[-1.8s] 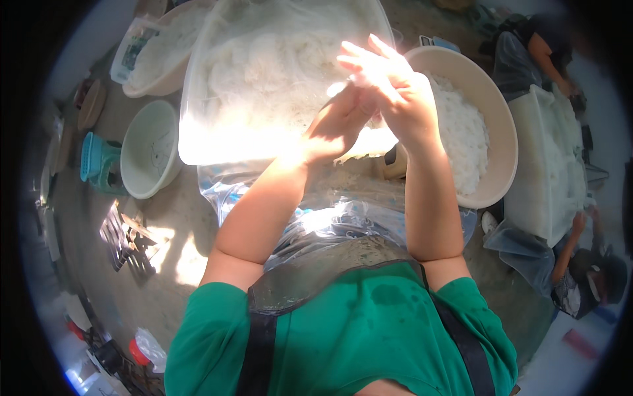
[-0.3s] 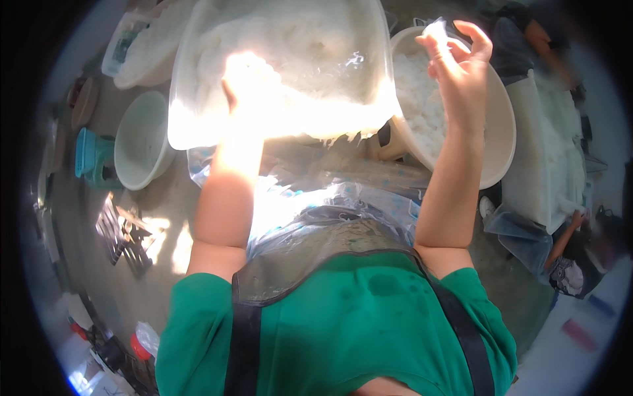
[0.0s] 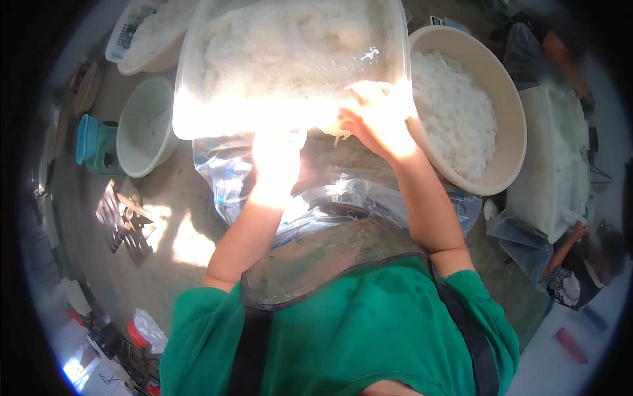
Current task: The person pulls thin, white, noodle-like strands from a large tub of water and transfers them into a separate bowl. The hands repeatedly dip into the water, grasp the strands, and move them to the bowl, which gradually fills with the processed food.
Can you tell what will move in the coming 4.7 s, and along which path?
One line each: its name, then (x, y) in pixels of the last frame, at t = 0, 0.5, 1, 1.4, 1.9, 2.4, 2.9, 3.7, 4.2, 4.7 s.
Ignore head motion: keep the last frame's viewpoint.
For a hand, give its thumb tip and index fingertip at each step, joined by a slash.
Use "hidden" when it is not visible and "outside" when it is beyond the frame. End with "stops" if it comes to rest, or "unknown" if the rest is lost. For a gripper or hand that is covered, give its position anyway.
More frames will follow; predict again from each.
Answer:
bunch of white noodle strands: hidden (351, 138) (320, 81) (375, 42) (389, 44) hidden hidden (334, 119) (341, 31) (401, 73)
left hand: (282, 113)/(285, 107) (316, 97)/(337, 103) (281, 26)/(299, 23) (339, 74)/(348, 74) unknown
right hand: (350, 117)/(349, 109) (351, 122)/(351, 121) (380, 62)/(374, 57) (404, 22)/(404, 10) outside (350, 112)/(346, 100) (384, 110)/(385, 111) (350, 156)/(346, 153) (381, 89)/(372, 84) (380, 72)/(367, 70)

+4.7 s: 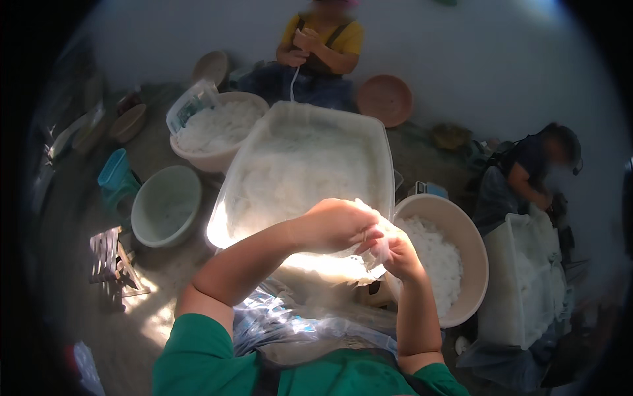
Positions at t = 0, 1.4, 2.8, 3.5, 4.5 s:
bunch of white noodle strands: (378, 244) (365, 231) hidden hidden hidden
left hand: (375, 232)/(372, 229) (358, 212)/(360, 217) (371, 228)/(370, 250) (359, 236)/(364, 240) (272, 231)/(283, 235)
right hand: (366, 242)/(359, 241) (362, 236)/(367, 237) (420, 232)/(420, 223) (407, 237)/(379, 242) (339, 271)/(343, 259)

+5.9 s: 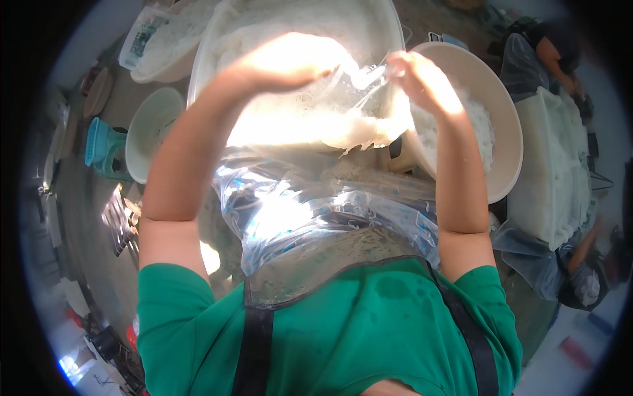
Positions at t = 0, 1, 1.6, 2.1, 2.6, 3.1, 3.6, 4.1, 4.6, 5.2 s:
bunch of white noodle strands: (364, 76) (356, 79) (381, 74) (399, 68) (376, 80) (402, 87) (443, 98) (445, 89) (434, 87) (359, 64)
left hand: (330, 65)/(331, 63) (345, 51)/(358, 60) (324, 46)/(319, 41) (380, 80)/(387, 98) (363, 74)/(362, 85) (394, 113)/(382, 61) (391, 116)/(388, 125) (421, 106)/(419, 99) (397, 115)/(396, 104) (336, 47)/(340, 89)
right hand: (393, 71)/(389, 56) (358, 93)/(356, 88) (394, 48)/(387, 49) (424, 47)/(398, 46) (378, 90)/(381, 91) (403, 89)/(398, 84) (489, 68)/(483, 66) (471, 75)/(456, 74) (449, 71)/(468, 54) (359, 75)/(363, 77)

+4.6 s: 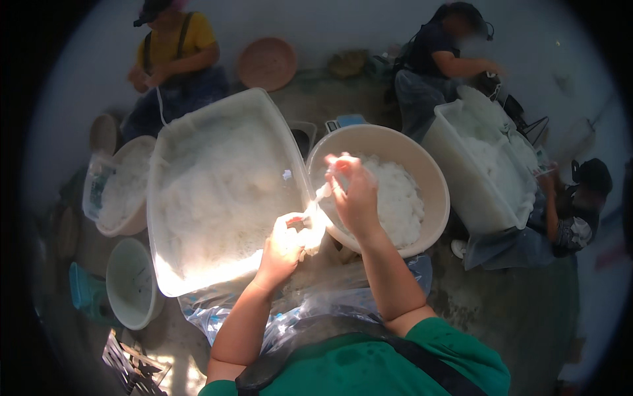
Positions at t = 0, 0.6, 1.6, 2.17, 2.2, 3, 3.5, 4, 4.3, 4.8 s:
bunch of white noodle strands: (321, 195) (254, 214) hidden hidden hidden hidden hidden hidden hidden hidden
bunch of white noodle strands: hidden hidden hidden hidden hidden (264, 206) (270, 220) (280, 217) (271, 217) (308, 198)
left hand: (304, 232)/(302, 221) (229, 217)/(246, 242) (216, 234)/(219, 242) (258, 247)/(267, 248) (248, 238)/(257, 240) (262, 229)/(271, 230) (265, 230)/(257, 222) (268, 222)/(276, 236) (255, 210)/(257, 199) (288, 239)/(292, 241)
right hand: (327, 176)/(335, 152) (262, 217)/(266, 216) (277, 261)/(276, 248) (279, 267)/(276, 259) (277, 280)/(272, 271) (265, 178)/(259, 175) (270, 197)/(266, 194) (291, 193)/(283, 205) (272, 223)/(273, 219) (323, 164)/(314, 167)

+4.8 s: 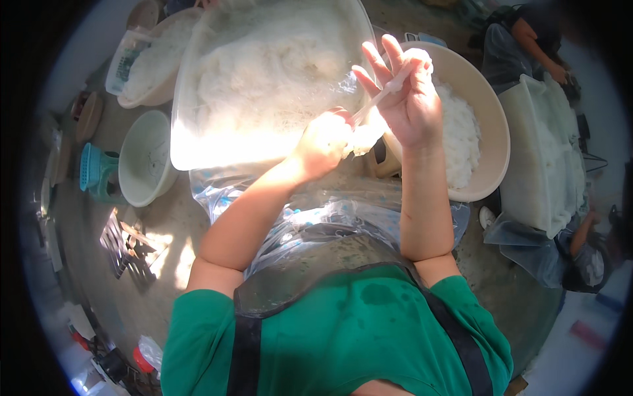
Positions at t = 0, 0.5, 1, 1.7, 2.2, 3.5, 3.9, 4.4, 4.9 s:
bunch of white noodle strands: hidden hidden (316, 120) (349, 93) (350, 93) (351, 105) (355, 82) (361, 94) (467, 57)
left hand: (349, 125)/(352, 129) (249, 132)/(261, 132) (295, 107)/(308, 111) (325, 100)/(318, 87) (334, 96)/(348, 111) (334, 2)/(332, 15) (360, 103)/(363, 101) (348, 82)/(339, 91) (370, 63)/(377, 57)
right hand: (423, 57)/(415, 54) (345, 131)/(345, 103) (336, 110)/(339, 108) (365, 69)/(358, 61) (375, 72)/(358, 80) (341, 108)/(339, 84) (363, 78)/(359, 75) (363, 95)/(356, 97) unknown

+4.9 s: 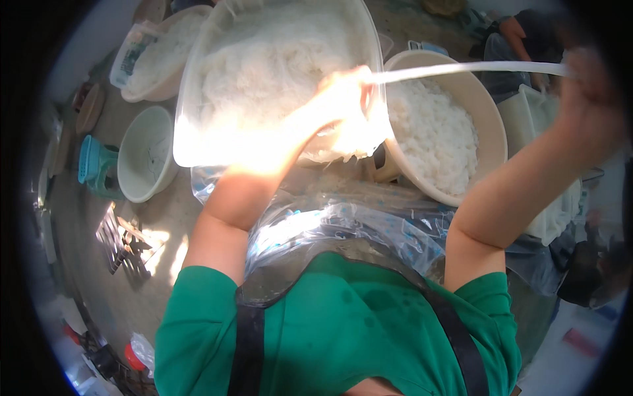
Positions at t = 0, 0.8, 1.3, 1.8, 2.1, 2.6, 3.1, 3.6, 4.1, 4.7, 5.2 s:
bunch of white noodle strands: (470, 67) (428, 92) hidden hidden hidden hidden hidden hidden hidden hidden hidden
bunch of white noodle strands: hidden hidden hidden (361, 162) (354, 156) (361, 154) (360, 103) (367, 102) (417, 81) (404, 113) hidden
left hand: (375, 69)/(382, 64) (375, 93)/(376, 108) (293, 167)/(301, 163) (341, 159)/(348, 164) (339, 159)/(347, 168) (353, 148)/(359, 154) (336, 90)/(332, 89) (353, 102)/(356, 107) (362, 91)/(366, 95) (296, 101)/(298, 114) (347, 148)/(353, 146)

